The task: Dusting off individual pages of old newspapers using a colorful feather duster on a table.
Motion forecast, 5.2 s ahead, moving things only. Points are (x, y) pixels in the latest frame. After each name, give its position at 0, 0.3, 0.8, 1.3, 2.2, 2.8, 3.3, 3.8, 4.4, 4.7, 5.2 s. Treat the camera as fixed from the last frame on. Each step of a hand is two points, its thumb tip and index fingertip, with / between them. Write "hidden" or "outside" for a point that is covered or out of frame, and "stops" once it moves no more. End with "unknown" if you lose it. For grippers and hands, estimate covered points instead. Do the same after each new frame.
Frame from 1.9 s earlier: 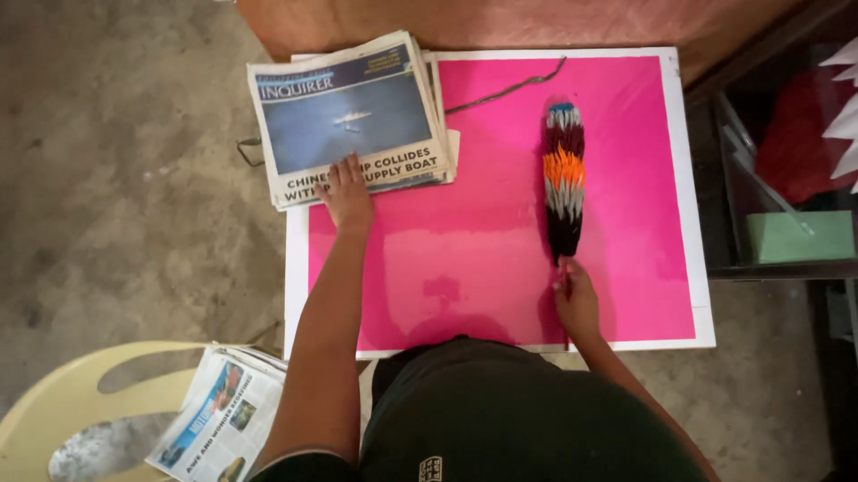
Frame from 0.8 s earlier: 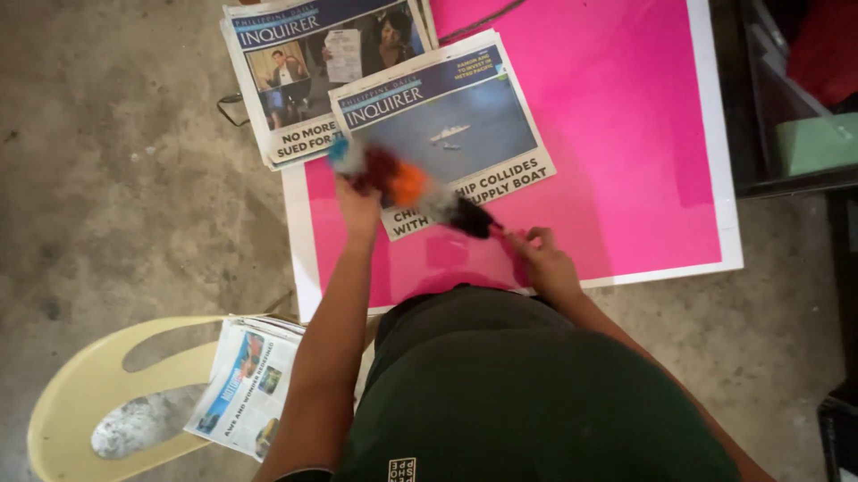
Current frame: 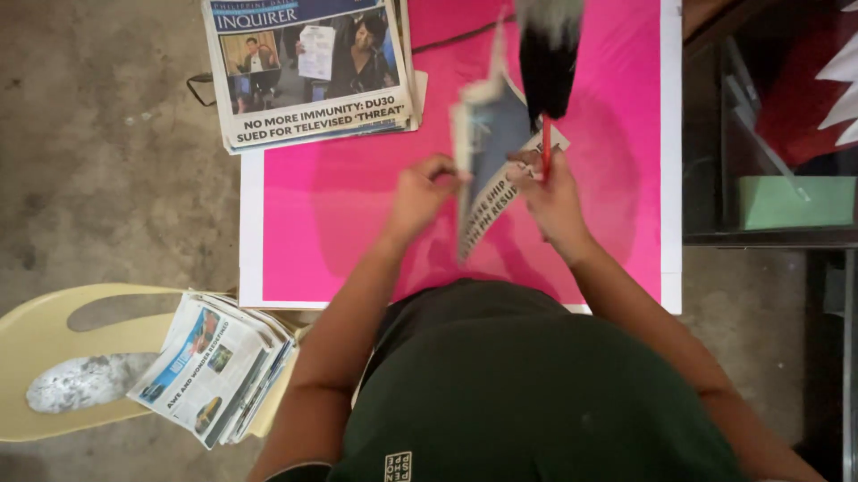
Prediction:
multicolored feather duster: (550, 27) (577, 35) (793, 79) (397, 175) (594, 93) outside (425, 176) (533, 58) (700, 64) (747, 92) (404, 183)
newspaper with ship collision headline: (496, 154) (506, 156) (511, 116) (505, 139) (514, 140) (544, 107) (468, 112) (469, 113) (486, 143) (483, 130) (487, 143)
left hand: (464, 174)/(462, 173) (501, 203)/(490, 195) (395, 201)/(383, 187) (393, 222)/(410, 222) (388, 161)/(386, 160) (437, 208)/(443, 199) (439, 252)/(448, 236) (439, 243)/(436, 242) (374, 207)/(378, 201) (359, 242)/(357, 233) (345, 230)/(322, 208)
right hand: (513, 174)/(523, 158) (503, 183)/(531, 168) (640, 179)/(669, 174) (507, 258)/(503, 229) (617, 241)/(615, 222) (638, 198)/(645, 183) (559, 228)/(550, 212) (588, 193)/(586, 194) (581, 228)/(600, 230) (634, 240)/(648, 247) (523, 261)/(522, 252)

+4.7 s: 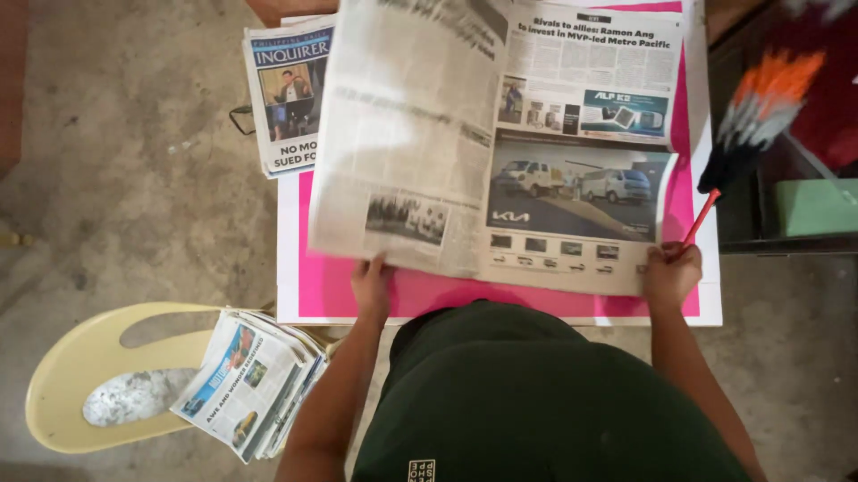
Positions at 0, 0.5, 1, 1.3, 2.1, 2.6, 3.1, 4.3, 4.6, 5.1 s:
multicolored feather duster: (770, 91) (419, 195) (633, 84) (391, 144) (513, 171) (648, 121) (607, 107) (398, 200) (605, 79) (440, 159)
newspaper with ship collision headline: (493, 141) (498, 153) (494, 159) (498, 155) (492, 172) (495, 174) (493, 168) (495, 158) stops
left hand: (375, 253)/(374, 244) (362, 241)/(340, 221) (338, 247)/(341, 245) (347, 246)/(348, 245) (332, 245)/(340, 249) (337, 245)/(339, 247) (419, 216)/(422, 197) (339, 214)/(321, 204) (342, 219)/(319, 197) (340, 220)/(328, 206)
right hand: (655, 247)/(671, 254) (539, 270)/(538, 261) (629, 230)/(635, 216) (519, 247)/(501, 215) (601, 286)/(600, 278) (593, 266)/(632, 267) (586, 249)/(592, 226) (526, 260)/(520, 244) (621, 221)/(615, 214) (557, 254)/(541, 220)

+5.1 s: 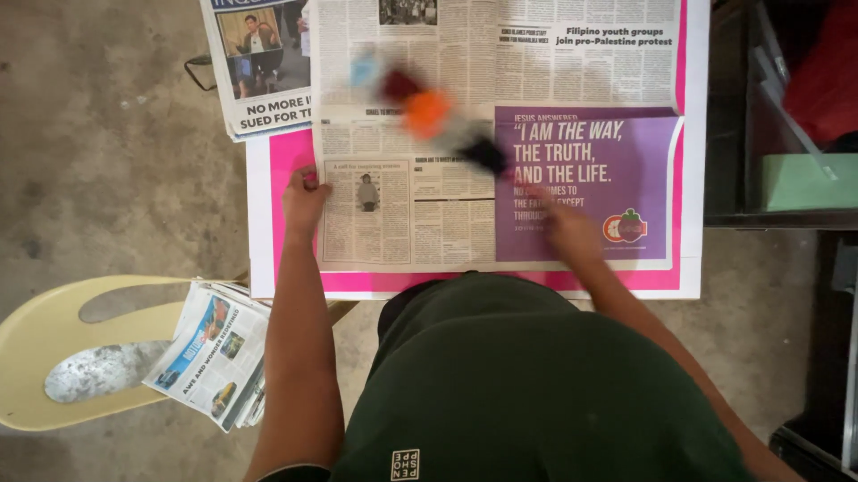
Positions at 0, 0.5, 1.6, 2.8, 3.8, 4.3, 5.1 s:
multicolored feather duster: (436, 120) (422, 212) (680, 37) (393, 187) (601, 13) (443, 192) (710, 65)
left hand: (329, 188)/(315, 172) (327, 177)/(316, 181) (334, 167)/(300, 142) (338, 181)/(323, 170) (335, 190)/(307, 157) (323, 193)/(299, 152) (347, 177)/(331, 138)
right hand: (556, 223)/(541, 187) (570, 270)/(556, 250) (614, 205)/(640, 186) (528, 258)/(511, 225) (620, 175)/(620, 151) (571, 276)/(559, 260) (603, 219)/(630, 220)

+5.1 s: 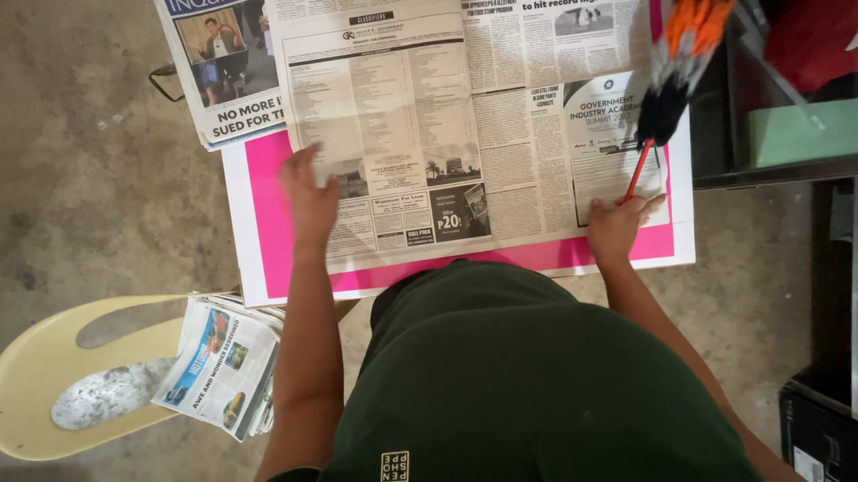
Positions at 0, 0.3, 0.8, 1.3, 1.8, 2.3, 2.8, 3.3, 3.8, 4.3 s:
multicolored feather duster: (693, 35) (686, 16) (573, 30) (350, 64) outside (484, 37) (406, 209) (537, 90) (692, 39) (698, 17)
left hand: (332, 179)/(312, 141) (432, 183)/(438, 160) (434, 233)/(437, 194) (466, 166)/(472, 140) (326, 172)/(321, 173) (319, 193)/(311, 204) (314, 193)/(309, 198) (314, 180)/(310, 195) (314, 187)/(307, 201) (339, 184)/(327, 166)
right hand: (595, 201)/(623, 201) (576, 200)/(592, 178) (610, 198)/(607, 184) (478, 223)/(456, 226) (562, 146)/(559, 139) (570, 166)/(561, 130) (543, 268)/(521, 239) (593, 234)/(590, 202) (635, 184)/(658, 190) (604, 191)/(615, 179)

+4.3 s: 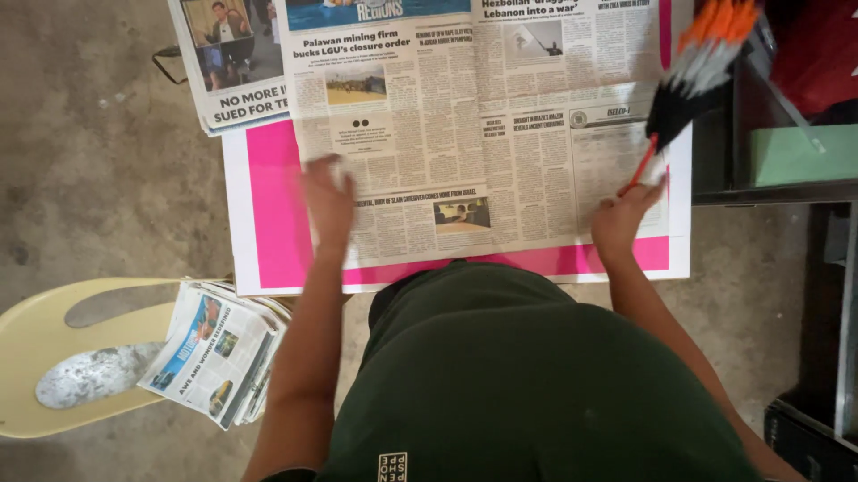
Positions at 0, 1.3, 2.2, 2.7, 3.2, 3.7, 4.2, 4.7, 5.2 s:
multicolored feather duster: (716, 33) (542, 15) (700, 74) (570, 73) (697, 48) (652, 41) (580, 37) (491, 44) (401, 111)
left hand: (348, 179)/(336, 159) (325, 176)/(309, 186) (327, 173)/(306, 183) (327, 175)/(310, 182) (328, 173)/(312, 180) (331, 175)/(314, 182) (330, 169)/(305, 157) (434, 131)/(441, 119) (325, 152)/(289, 136)
right hand: (611, 200)/(623, 190) (593, 158)/(590, 116) (657, 221)/(670, 209) (599, 205)/(600, 202) (608, 205)/(627, 208) (602, 213)/(610, 202) (538, 193)/(550, 163) (494, 220)/(496, 198) (515, 217)/(515, 208)

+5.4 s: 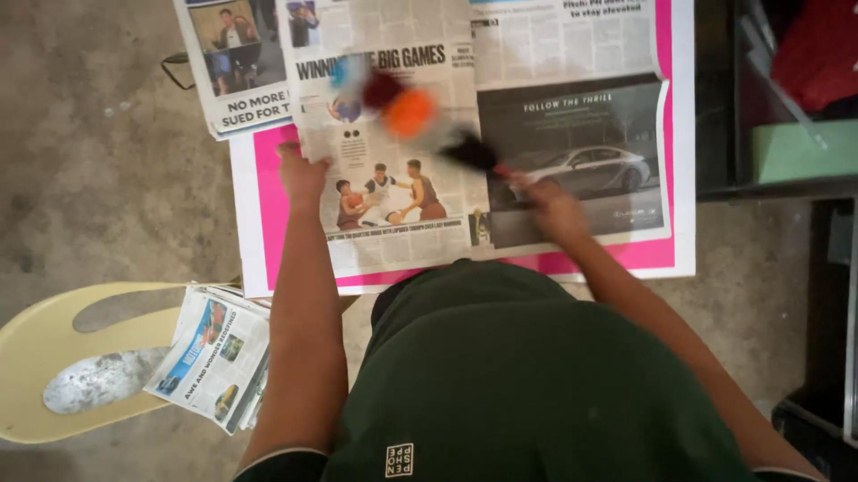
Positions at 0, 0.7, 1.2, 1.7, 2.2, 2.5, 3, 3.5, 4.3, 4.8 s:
multicolored feather duster: (417, 119) (507, 155) (384, 117) (681, 25) (668, 51) (495, 34) (363, 68) (655, 17) (707, 61) (658, 54)
left hand: (328, 159)/(294, 144) (324, 157)/(304, 145) (323, 159)/(305, 150) (323, 158)/(300, 150) (322, 157)/(292, 143) (414, 133)/(383, 84) (334, 151)/(312, 132) (320, 160)/(300, 147) (318, 157)/(299, 147) (334, 158)/(294, 125)
right hand: (537, 204)/(519, 186) (606, 235)/(600, 218) (522, 196)/(498, 160) (633, 173)/(649, 182) (585, 206)/(610, 201) (524, 199)/(524, 162) (485, 197)/(487, 189) (637, 147)/(645, 130) (631, 206)/(656, 213) (598, 211)/(629, 202)

